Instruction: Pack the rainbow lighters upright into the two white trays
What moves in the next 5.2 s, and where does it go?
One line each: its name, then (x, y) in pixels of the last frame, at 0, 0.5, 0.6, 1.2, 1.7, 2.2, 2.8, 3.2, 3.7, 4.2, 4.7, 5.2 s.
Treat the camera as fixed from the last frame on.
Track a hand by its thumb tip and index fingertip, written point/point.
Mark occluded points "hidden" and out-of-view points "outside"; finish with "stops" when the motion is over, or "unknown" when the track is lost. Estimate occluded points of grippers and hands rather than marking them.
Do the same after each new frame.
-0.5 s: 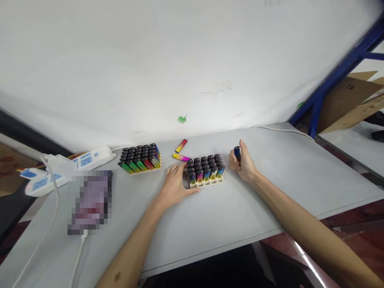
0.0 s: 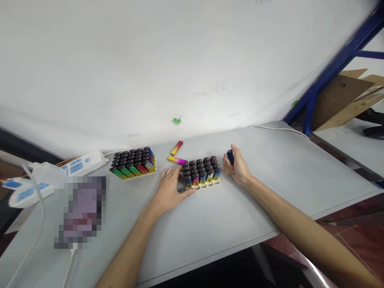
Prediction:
blue and yellow lighter: (230, 158) (229, 158) (228, 156) (220, 167) (199, 182) stops
magenta and yellow lighter: (176, 160) (176, 160) (176, 160) (176, 160) (176, 160) (176, 160) (179, 160) (230, 148) (229, 151) (234, 155) (233, 154) (225, 157)
right hand: (230, 146)/(232, 163) (229, 147)/(230, 163) (230, 146)/(225, 161) (223, 170)/(222, 163) (202, 188)/(200, 181) (196, 165)/(197, 163) (184, 161)/(190, 156) (228, 137)/(226, 140) (231, 145)/(224, 153) (233, 146)/(235, 161) (234, 146)/(236, 160) (225, 158)/(225, 164)

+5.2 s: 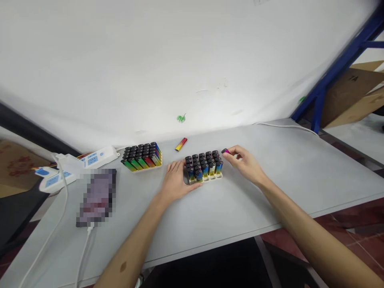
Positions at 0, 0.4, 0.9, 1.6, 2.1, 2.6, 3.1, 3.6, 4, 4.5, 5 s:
magenta and yellow lighter: (226, 152) (190, 177) stops
red and yellow lighter: (181, 144) (181, 144) (181, 144) (185, 144) (225, 148) (226, 150) (225, 150) (226, 150) (207, 171) (206, 173) (203, 173)
left hand: (201, 183)/(191, 164) (202, 192)/(193, 162) (200, 184)/(192, 161) (200, 187)/(191, 160) (199, 185)/(191, 158) (198, 183)/(190, 158) (201, 180)/(190, 158) (202, 181)/(191, 158) (204, 185)/(191, 156) stops
right hand: (226, 152)/(227, 158) (191, 179)/(191, 173) (189, 178)/(193, 172) (192, 146)/(191, 144) (225, 138)/(224, 152) (226, 140)/(225, 156) (226, 141)/(223, 155) (230, 146)/(231, 143) (210, 173)/(211, 166) (207, 175)/(207, 172) (207, 175)/(208, 171)

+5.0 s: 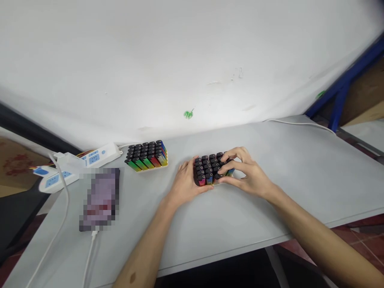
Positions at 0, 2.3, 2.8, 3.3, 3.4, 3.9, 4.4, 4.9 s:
white tray of rainbow lighters: (212, 169) hidden hidden (146, 153) stops
right hand: (221, 179)/(221, 174) (226, 157)/(225, 161) (226, 157)/(225, 160) (230, 156)/(229, 155) (232, 155)/(231, 151) stops

